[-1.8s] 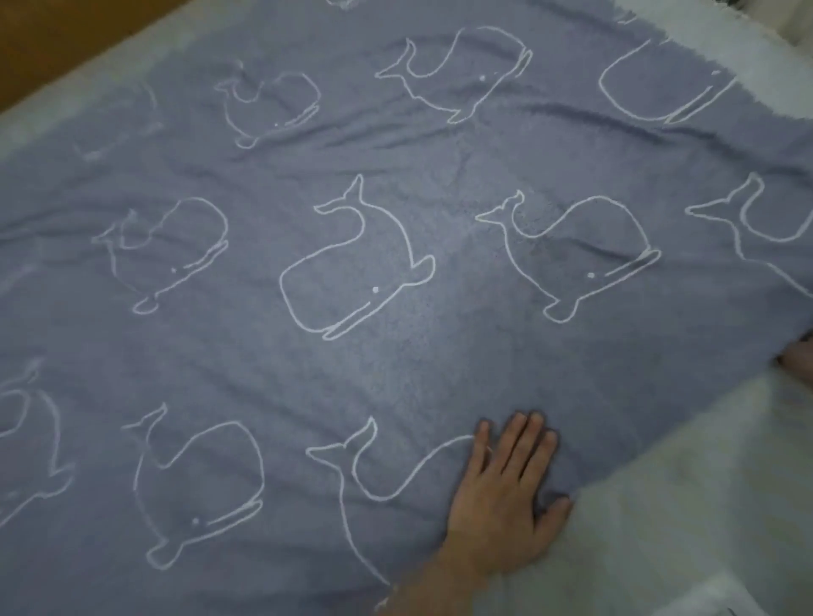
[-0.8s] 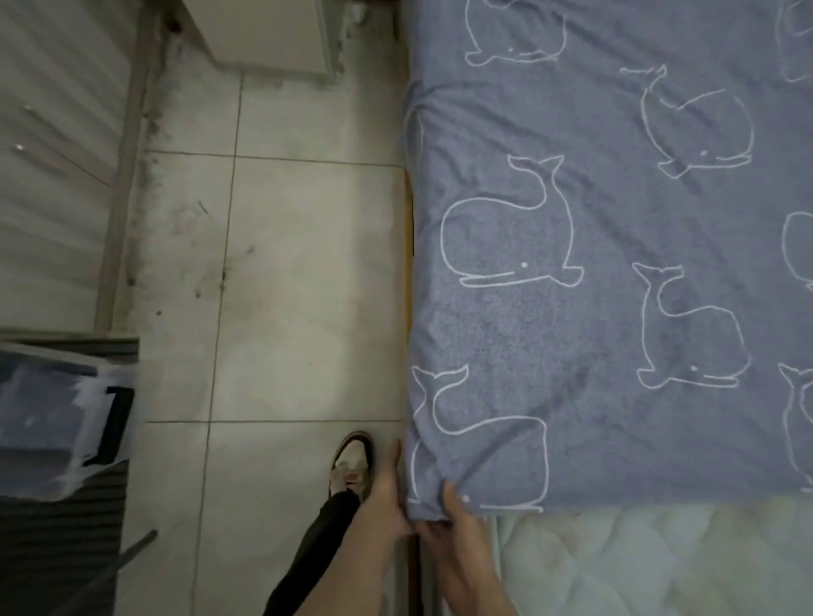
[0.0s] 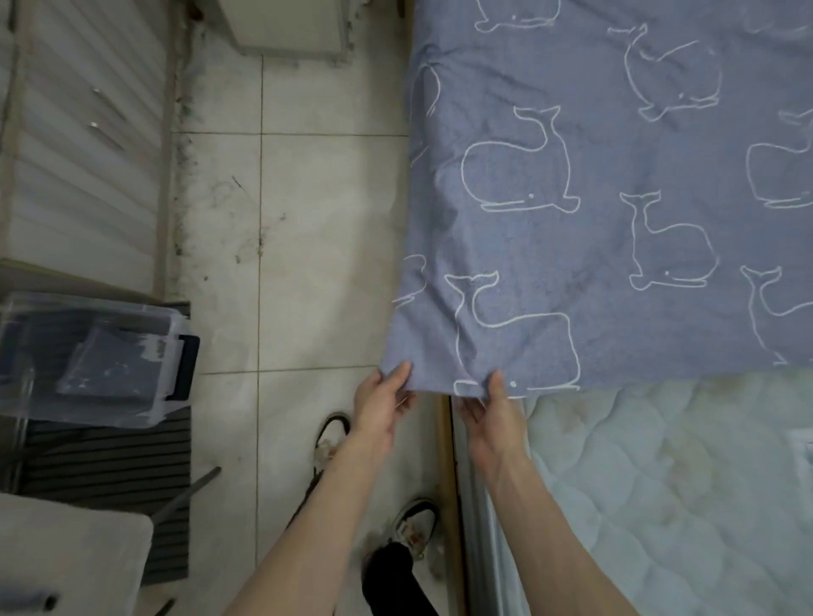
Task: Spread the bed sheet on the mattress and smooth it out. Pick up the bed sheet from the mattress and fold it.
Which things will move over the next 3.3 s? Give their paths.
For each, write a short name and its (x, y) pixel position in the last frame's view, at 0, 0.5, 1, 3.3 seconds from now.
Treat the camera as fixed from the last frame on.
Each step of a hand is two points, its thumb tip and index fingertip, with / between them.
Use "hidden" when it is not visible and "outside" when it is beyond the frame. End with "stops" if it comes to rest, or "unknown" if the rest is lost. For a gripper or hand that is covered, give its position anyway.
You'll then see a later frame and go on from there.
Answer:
purple whale-print bed sheet: (635, 152) (676, 90) (751, 15) (572, 18)
left hand: (413, 369)/(412, 367) (405, 356)/(398, 366) (412, 242)/(419, 265) outside
right hand: (493, 367)/(479, 363) (401, 378)/(388, 376) (413, 345)/(398, 347) (481, 122)/(478, 133)

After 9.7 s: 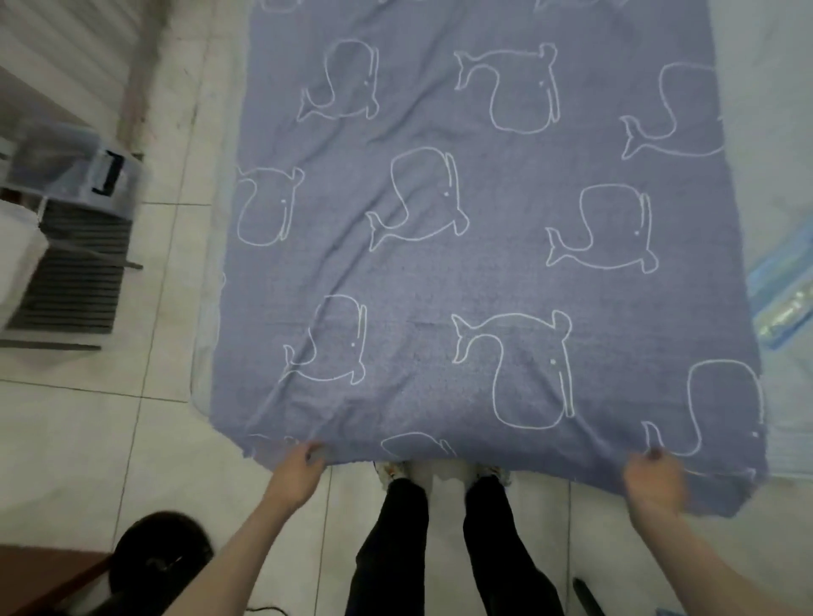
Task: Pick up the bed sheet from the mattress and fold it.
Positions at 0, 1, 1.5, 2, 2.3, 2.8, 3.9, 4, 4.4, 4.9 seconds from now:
purple whale-print bed sheet: (489, 210) (477, 160) (477, 160) (477, 160) (477, 160) outside outside outside outside outside
left hand: (325, 460)/(325, 456) outside outside outside outside outside outside outside outside outside
right hand: (608, 454)/(608, 455) (86, 411)/(71, 417) outside outside outside outside outside outside outside outside

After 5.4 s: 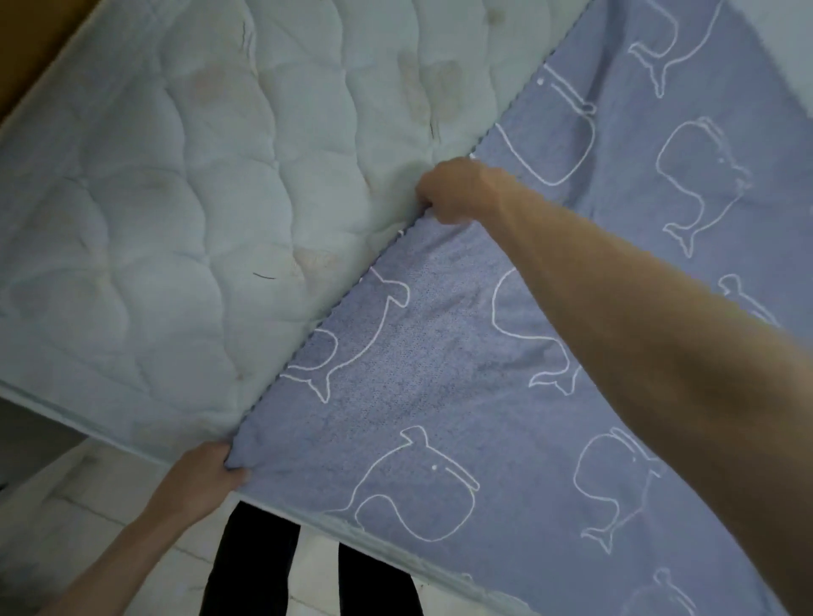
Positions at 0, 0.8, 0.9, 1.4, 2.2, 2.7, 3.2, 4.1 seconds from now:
purple whale-print bed sheet: (622, 368) (594, 289) (590, 288) (634, 170) (656, 157) (644, 167) (538, 299) (578, 402)
left hand: (247, 476)/(243, 481) (224, 389)/(213, 400) (272, 263)/(266, 280) outside outside outside (442, 63)/(423, 58) (384, 293)/(373, 284)
right hand: (440, 204)/(431, 207) (441, 142)/(436, 140) (447, 139)/(439, 132) (468, 63)/(475, 53) outside outside (345, 315)/(351, 321) (270, 439)/(257, 434)

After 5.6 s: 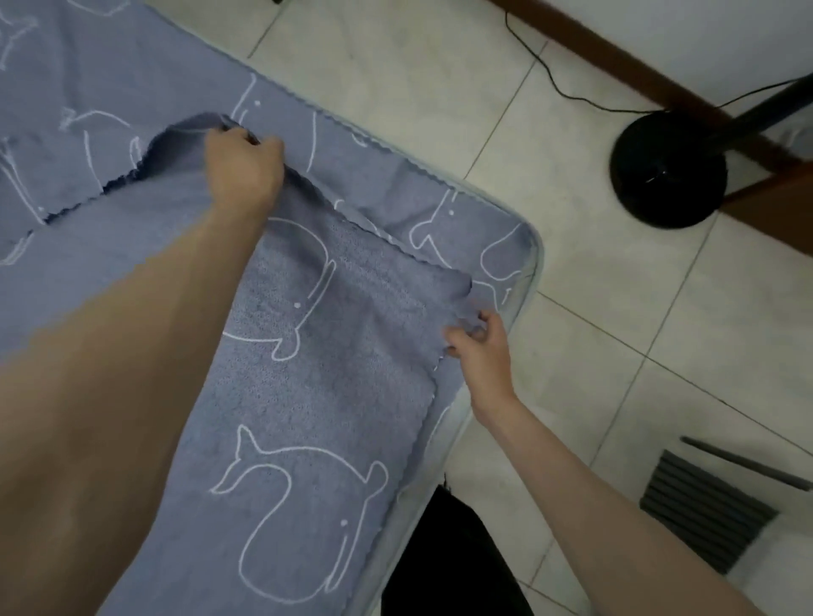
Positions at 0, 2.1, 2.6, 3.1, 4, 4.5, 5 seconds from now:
purple whale-print bed sheet: (254, 356) (336, 224) (331, 261) (330, 297) (349, 329) (337, 343) (303, 354)
left hand: (269, 149)/(256, 159) (394, 161)/(388, 171) (481, 331)/(449, 327) (467, 321)/(460, 330) (472, 312)/(466, 304) (458, 349)/(453, 345) (404, 483)/(370, 478)
right hand: (446, 328)/(457, 313) (524, 225)/(534, 226) (526, 231)/(534, 226) (524, 231)/(534, 226) (524, 237)/(535, 227) (524, 235)/(535, 230) (447, 318)/(451, 305)

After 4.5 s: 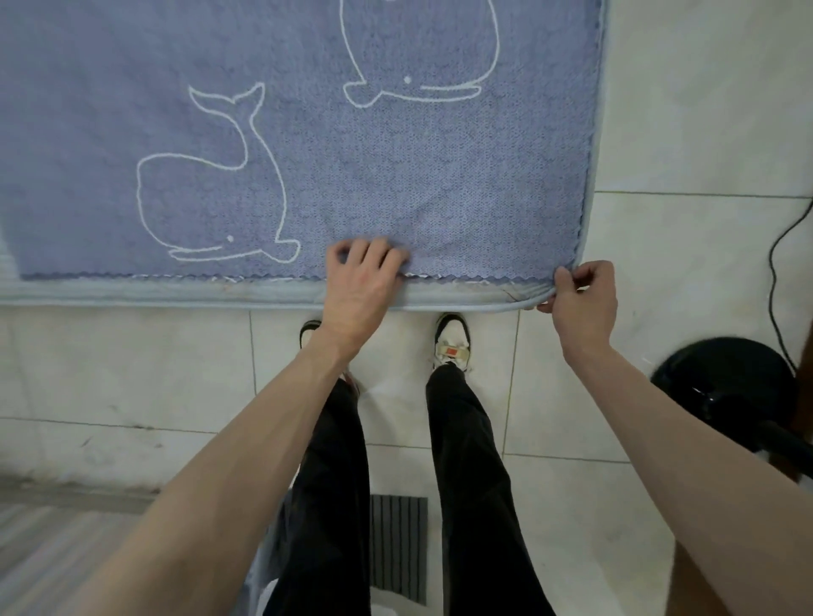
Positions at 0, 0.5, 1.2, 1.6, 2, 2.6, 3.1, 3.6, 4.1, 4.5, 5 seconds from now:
purple whale-print bed sheet: (318, 114) (285, 81) (286, 81) outside outside outside outside outside outside outside outside
left hand: (393, 263)/(395, 255) (231, 276)/(215, 239) (34, 291)/(17, 264) (17, 289)/(23, 246) (180, 270)/(190, 222) (537, 123)/(489, 91) outside outside outside outside outside
right hand: (562, 272)/(572, 280) (419, 232)/(436, 229) (251, 287)/(284, 241) (234, 285)/(271, 244) (446, 173)/(453, 119) outside outside outside outside outside outside

